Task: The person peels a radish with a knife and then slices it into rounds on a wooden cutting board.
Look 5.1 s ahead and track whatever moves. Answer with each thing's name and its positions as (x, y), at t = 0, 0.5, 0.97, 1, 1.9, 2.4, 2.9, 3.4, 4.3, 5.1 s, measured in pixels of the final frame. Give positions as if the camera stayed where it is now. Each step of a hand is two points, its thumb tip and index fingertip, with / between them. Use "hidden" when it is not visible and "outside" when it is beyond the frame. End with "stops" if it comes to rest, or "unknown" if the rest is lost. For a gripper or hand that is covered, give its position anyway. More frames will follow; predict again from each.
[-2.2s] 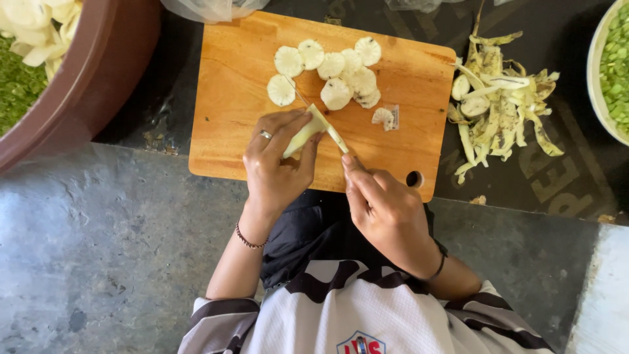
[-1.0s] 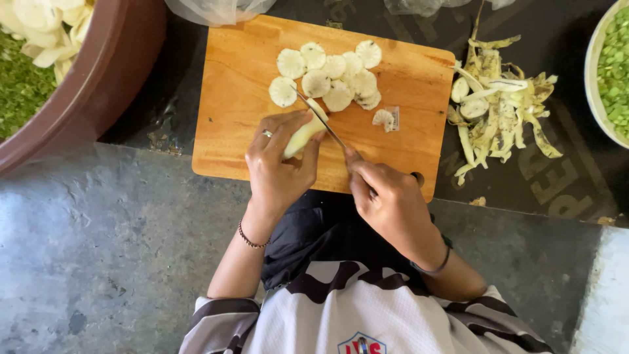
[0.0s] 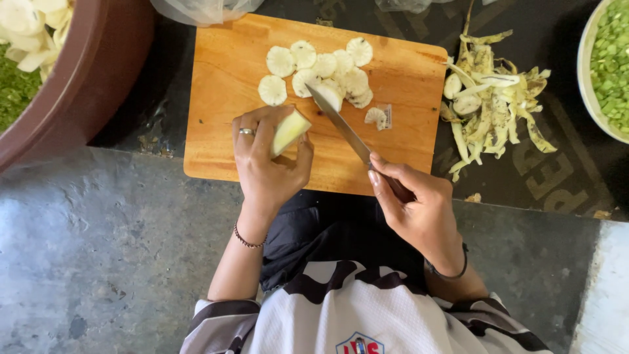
kitchen knife with dark handle: (357, 144) (343, 150) (329, 139) (327, 137) (309, 119) (326, 137) (330, 145) (349, 164) (344, 149) (338, 145)
peeled white radish: (288, 133) (291, 133) (291, 134) (291, 134) (290, 132) (294, 137) (285, 128) (275, 128) (297, 133) (299, 132)
left hand: (299, 136)/(289, 109) (300, 132)/(294, 113) (302, 132)/(296, 114) (301, 132)/(295, 115) (300, 130)/(290, 111) (309, 136)/(301, 117) (288, 122)/(280, 109) (265, 120)/(269, 107) (307, 135)/(297, 115) (304, 137)/(298, 116)
right hand: (374, 175)/(374, 159) (361, 182)/(360, 163) (347, 173)/(346, 161) (345, 172)/(344, 160) (327, 155)/(321, 135) (343, 169)/(340, 152) (346, 174)/(345, 160) (366, 193)/(366, 181) (361, 182)/(361, 162) (357, 182)/(354, 157)

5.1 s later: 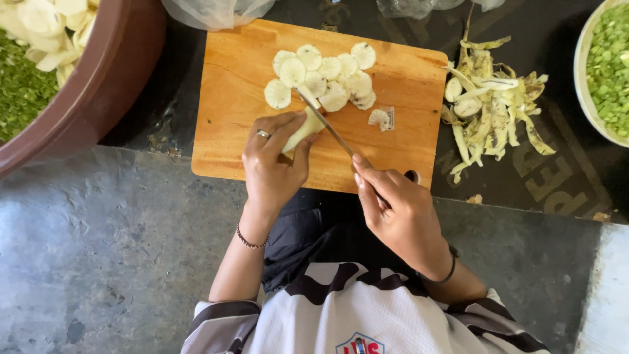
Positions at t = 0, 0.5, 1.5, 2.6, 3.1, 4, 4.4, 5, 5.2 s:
kitchen knife with dark handle: (341, 143) (313, 111) (316, 116) (358, 154) (348, 149) (319, 117) (341, 150) (314, 119) (316, 121)
right hand: (359, 180)/(357, 155) (330, 151)/(324, 123) (336, 156)/(329, 131) (374, 183)/(374, 166) (363, 179)/(363, 161) (335, 152)/(334, 133) (359, 182)/(358, 168) (332, 150)/(324, 130) (333, 155)/(326, 134)

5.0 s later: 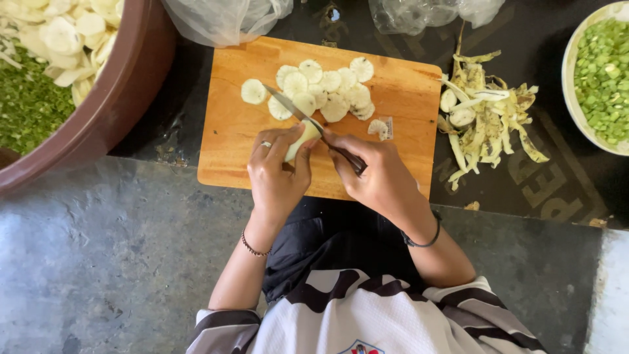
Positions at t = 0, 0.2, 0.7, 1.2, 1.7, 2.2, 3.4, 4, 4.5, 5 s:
kitchen knife with dark handle: (314, 126) (316, 127) (344, 165) (352, 158) (355, 168) (361, 167) (338, 157) (323, 148) (311, 137) (353, 173)
peeled white radish: (302, 139) (302, 137) (295, 136) (291, 133) (309, 139) (303, 142) (298, 159) (300, 159) (298, 158) (290, 155)
left hand: (303, 144)/(301, 127) (304, 138)/(300, 124) (294, 130)/(283, 108) (300, 136)/(283, 126) (312, 152)/(296, 140) (305, 157)/(299, 135) (305, 158)/(300, 144) (307, 157)/(303, 144) (304, 154)/(296, 143) (297, 148)/(286, 139)
right hand: (332, 155)/(324, 136) (333, 159)/(326, 140) (361, 192)/(357, 178) (369, 184)/(367, 162) (366, 189)/(366, 174) (377, 192)/(376, 172) (358, 188)/(355, 161) (345, 183)/(337, 156) (332, 171)/(320, 140) (372, 201)/(365, 175)

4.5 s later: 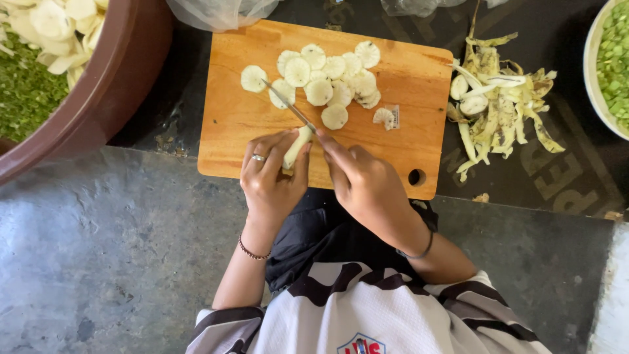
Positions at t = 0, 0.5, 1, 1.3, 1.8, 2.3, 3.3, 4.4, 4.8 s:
kitchen knife with dark handle: (310, 126) (354, 164) (341, 156) (326, 144) (304, 126) (347, 157) (314, 133) (338, 164) (331, 154)
peeled white radish: (297, 148) (288, 145) (290, 143) (289, 144) (288, 144) (287, 141) (283, 140) stops
left hand: (303, 143)/(295, 133) (296, 137)/(284, 128) (298, 138)/(287, 127) (296, 140)/(287, 129) (296, 140)/(286, 126) (293, 141)/(283, 125) (289, 139)/(280, 124) (283, 134)/(275, 123) (290, 135)/(272, 124)
right hand: (332, 161)/(320, 129) (373, 193)/(366, 166) (363, 187)/(354, 161) (347, 177)/(338, 149) (324, 157)/(314, 131) (366, 183)/(360, 163) (333, 163)/(326, 138) (356, 199)/(347, 170) (350, 186)/(341, 159)

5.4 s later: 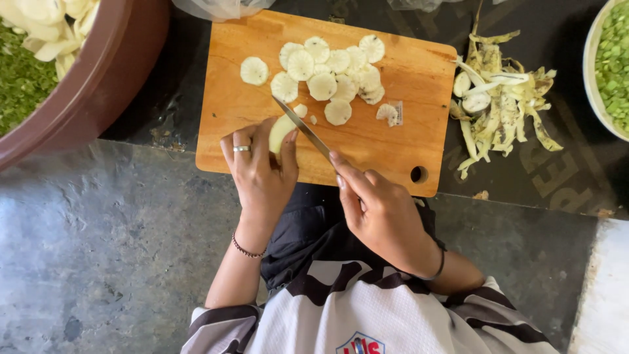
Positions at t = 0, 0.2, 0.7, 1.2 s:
kitchen knife with dark handle: (319, 146) (302, 129) (321, 152) (333, 148)
right hand: (340, 184)/(333, 153) (322, 167)/(312, 137) (339, 188)/(328, 155) (353, 183)/(347, 155)

